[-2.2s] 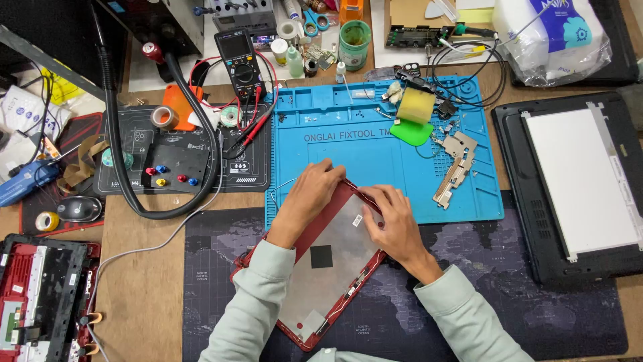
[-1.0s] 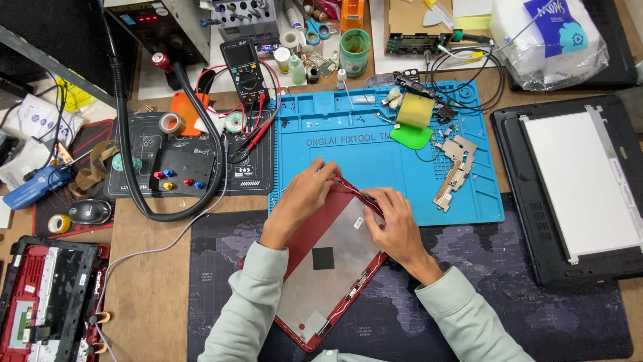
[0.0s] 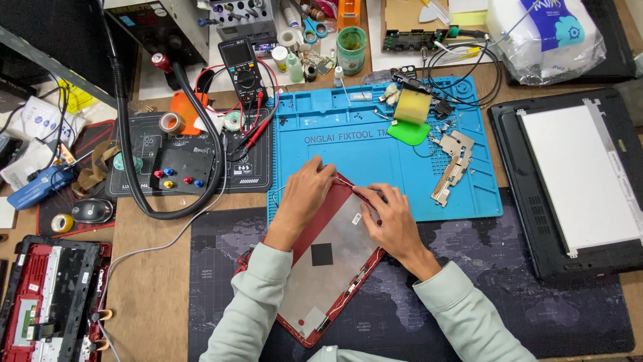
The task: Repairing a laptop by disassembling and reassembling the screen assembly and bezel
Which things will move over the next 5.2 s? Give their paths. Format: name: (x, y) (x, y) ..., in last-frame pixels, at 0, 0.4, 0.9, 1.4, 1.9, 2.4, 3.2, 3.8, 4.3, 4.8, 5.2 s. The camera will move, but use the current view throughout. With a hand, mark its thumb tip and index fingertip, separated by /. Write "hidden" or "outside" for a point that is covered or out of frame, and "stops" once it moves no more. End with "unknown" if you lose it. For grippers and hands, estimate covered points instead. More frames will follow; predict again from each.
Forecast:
left hand: (331, 178)/(330, 179) (333, 176)/(332, 176) (334, 176)/(334, 174) (332, 177)/(332, 176) (327, 178)/(327, 177) (331, 171)/(330, 172) (330, 173)/(329, 173) (326, 170)/(331, 176) (323, 174)/(328, 174) (313, 180)/(319, 182) (320, 183)/(322, 186)
right hand: (363, 205)/(355, 191) (364, 206)/(355, 191) (362, 204)/(351, 188) (356, 201)/(342, 179) (352, 204)/(340, 177) (353, 200)/(338, 175) (355, 198)/(339, 177) (355, 198)/(340, 176) (355, 199)/(336, 175) (354, 196)/(331, 175) (352, 195)/(330, 177)

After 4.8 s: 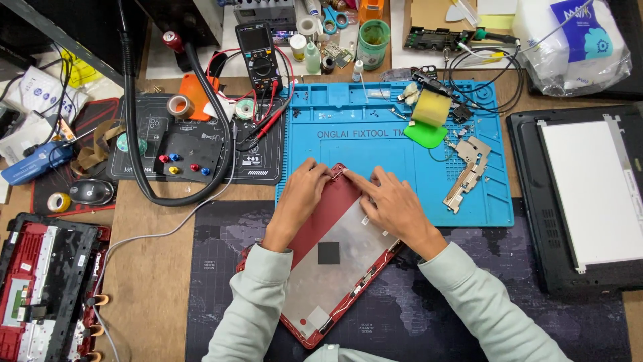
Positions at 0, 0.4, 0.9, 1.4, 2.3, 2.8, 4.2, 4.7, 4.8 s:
left hand: (326, 177)/(331, 178) (332, 180)/(335, 183) (339, 183)/(340, 183) (333, 178)/(335, 177) (336, 182)/(337, 182) stops
right hand: (366, 196)/(345, 173) (365, 195)/(343, 174) (364, 196)/(344, 176) (366, 195)/(346, 180) (365, 193)/(344, 174) (367, 190)/(344, 173) (354, 184)/(341, 176) (346, 172)/(347, 172) (347, 172)/(346, 173)

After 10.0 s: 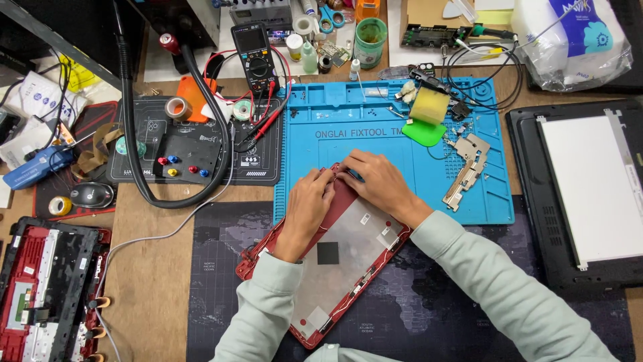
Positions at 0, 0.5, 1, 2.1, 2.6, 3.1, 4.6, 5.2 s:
left hand: (330, 184)/(332, 184) (328, 182)/(333, 182) (328, 184)/(329, 182) (332, 189)/(330, 188) (332, 188)/(330, 189) (327, 180)/(327, 180) (322, 173)/(317, 174) (316, 177)/(314, 177)
right hand: (341, 175)/(341, 173) (341, 179)/(341, 174) (348, 181)/(339, 178) (354, 185)/(340, 182) (346, 187)/(333, 180) stops

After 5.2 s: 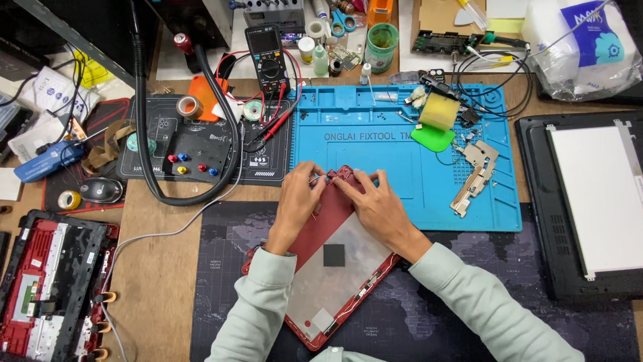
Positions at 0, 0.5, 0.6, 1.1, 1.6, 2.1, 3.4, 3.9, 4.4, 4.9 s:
red laptop screen back cover: (332, 257) (331, 258) (331, 258) (331, 258) (331, 257) (329, 257) (349, 241) (373, 204) (370, 202) (365, 203)
left hand: (324, 179)/(322, 179) (328, 176)/(326, 177) (328, 176)/(325, 176) (327, 177)/(324, 179) (298, 188)/(300, 188) (282, 212)/(278, 205) (315, 221)/(311, 204) (335, 200)/(325, 183) (326, 199)/(317, 187) (325, 203)/(314, 192)
right hand: (355, 191)/(337, 178) (357, 191)/(337, 178) (355, 192)/(338, 179) (356, 191)/(339, 180) (360, 192)/(338, 180) (361, 195)/(334, 180) (405, 204)/(429, 180) (418, 211)/(434, 184) (412, 206)/(429, 181) (408, 206)/(421, 178)

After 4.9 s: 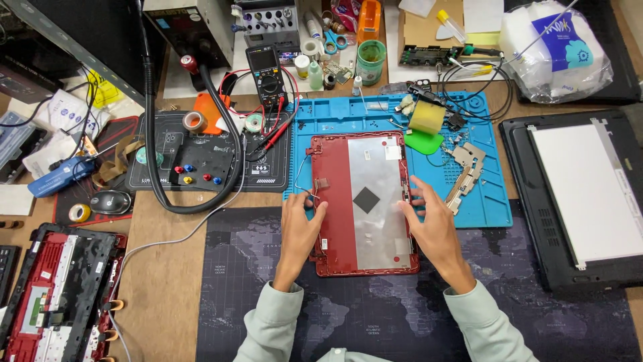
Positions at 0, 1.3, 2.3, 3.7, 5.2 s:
red multimeter probe: (276, 135) (276, 135) (276, 135) (292, 150) (282, 143)
left hand: (324, 205)/(313, 196) (308, 193)/(292, 189) (244, 185)/(250, 196) (245, 174)/(244, 192) (267, 174)/(269, 171)
right hand: (401, 203)/(412, 177) (391, 191)/(400, 168) (305, 175)/(306, 175) (300, 146)/(286, 143) (323, 158)/(321, 154)

